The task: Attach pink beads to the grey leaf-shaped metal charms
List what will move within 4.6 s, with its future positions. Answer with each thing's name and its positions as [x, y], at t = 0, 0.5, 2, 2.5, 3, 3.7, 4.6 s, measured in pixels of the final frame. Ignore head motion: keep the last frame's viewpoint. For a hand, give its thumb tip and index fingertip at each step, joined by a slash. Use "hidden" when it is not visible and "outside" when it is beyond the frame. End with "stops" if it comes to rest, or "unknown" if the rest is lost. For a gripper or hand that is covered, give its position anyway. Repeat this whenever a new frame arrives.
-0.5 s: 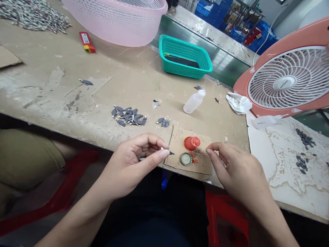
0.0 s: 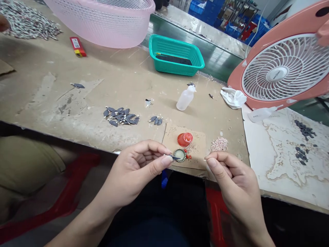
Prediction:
grey leaf-shaped metal charm: [175, 158] [196, 180] [199, 181] [198, 178] [197, 178] [199, 178] [201, 184]
tiny pink bead: [205, 159] [201, 180] [200, 180] [199, 177] [199, 178] [201, 178] [203, 184]
left hand: [172, 159]/[171, 157] [195, 184]/[194, 180] [198, 185]/[202, 184] [198, 180]/[201, 180] [197, 179]/[197, 179] [196, 180]/[199, 181] [194, 184]/[202, 189]
right hand: [209, 159]/[206, 163] [207, 179]/[201, 182] [202, 184]/[201, 185] [204, 182]/[202, 184] [205, 180]/[202, 184] [207, 181]/[204, 186] [206, 186]/[203, 184]

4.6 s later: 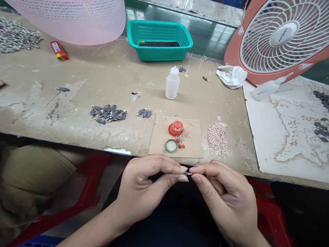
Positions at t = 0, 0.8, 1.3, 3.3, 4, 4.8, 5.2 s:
grey leaf-shaped metal charm: [188, 175] [186, 181] [183, 180] hidden hidden hidden hidden
tiny pink bead: hidden hidden hidden hidden hidden [178, 165] [189, 133]
right hand: [195, 176]/[190, 175] [194, 181]/[190, 185] [191, 180]/[187, 181] [230, 131]/[226, 133] [198, 181]/[193, 173] [183, 165]/[181, 171] [192, 134]/[192, 142]

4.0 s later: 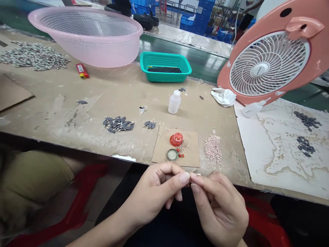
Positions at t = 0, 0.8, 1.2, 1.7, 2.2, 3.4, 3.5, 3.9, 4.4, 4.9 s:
grey leaf-shaped metal charm: hidden hidden hidden [142, 129] [144, 139] [180, 166] [182, 168] [182, 171] [182, 172] [181, 174]
tiny pink bead: hidden [179, 170] [189, 143] [180, 140] [179, 139] [191, 169] [188, 170] [186, 171] hidden hidden
left hand: [190, 172]/[187, 188] [177, 162]/[174, 180] [147, 128]/[147, 126] [137, 130]/[140, 131] [139, 138]/[146, 136] [177, 170]/[182, 161] [179, 172]/[185, 163] [181, 174]/[186, 160] [180, 177]/[188, 162] [177, 177]/[185, 169]
right hand: [197, 185]/[192, 175] [184, 169]/[182, 175] [192, 144]/[192, 150] [183, 141]/[183, 145] [181, 141]/[182, 145] [195, 170]/[192, 171] [191, 171]/[188, 172] [189, 173]/[186, 172] [188, 172]/[184, 174] [188, 173]/[184, 178]

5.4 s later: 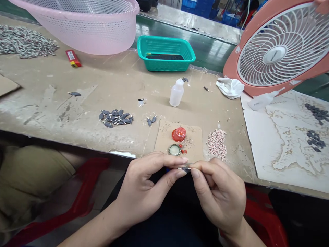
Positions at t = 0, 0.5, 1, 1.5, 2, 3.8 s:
grey leaf-shaped metal charm: [186, 169] [186, 169] [185, 170] [183, 171] [187, 171] [129, 119]
left hand: [181, 172]/[188, 165] [181, 173]/[189, 167] [181, 173]/[190, 168] [178, 171]/[191, 171] [183, 174]/[189, 164] [132, 123]/[125, 112]
right hand: [194, 171]/[190, 169] [194, 171]/[189, 169] [193, 172]/[189, 170] [191, 173]/[184, 173] [195, 175]/[190, 171] [229, 149]/[226, 149]

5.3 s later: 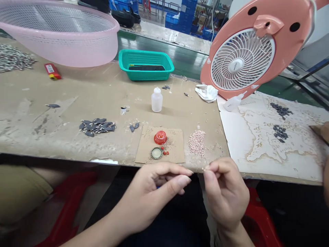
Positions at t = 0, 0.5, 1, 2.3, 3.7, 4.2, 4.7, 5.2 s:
grey leaf-shaped metal charm: hidden hidden hidden [120, 125] [130, 148] [151, 162] [156, 168] [157, 167]
tiny pink bead: [203, 169] [177, 182] [169, 177] [164, 139] [163, 141] [170, 158] [162, 167] [161, 166]
left hand: [188, 180]/[192, 179] [176, 170]/[176, 186] [165, 171]/[165, 193] [119, 128]/[123, 122] [131, 148]/[130, 147] [153, 163]/[150, 161] [158, 171]/[154, 165] [160, 171]/[156, 167]
right hand: [207, 169]/[206, 173] [188, 190]/[183, 185] [172, 179]/[168, 177] [166, 140]/[167, 141] [164, 140]/[165, 145] [172, 157]/[171, 161] [168, 169]/[163, 171] [167, 168]/[163, 170]

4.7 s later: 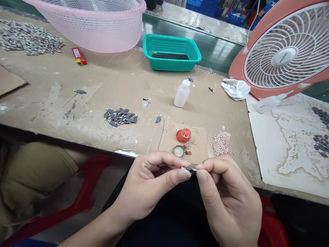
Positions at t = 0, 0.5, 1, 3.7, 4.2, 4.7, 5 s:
grey leaf-shaped metal charm: [190, 170] [190, 169] [190, 171] [196, 191] [147, 145] [115, 115] [115, 115]
left hand: [191, 173]/[191, 167] [193, 174]/[191, 169] [191, 175]/[192, 172] [183, 195]/[209, 214] unknown
right hand: [201, 172]/[198, 175] [200, 171]/[197, 173] [201, 172]/[197, 177] [236, 188]/[232, 181] [237, 156]/[233, 153] [239, 153]/[233, 155] [229, 180]/[225, 182]

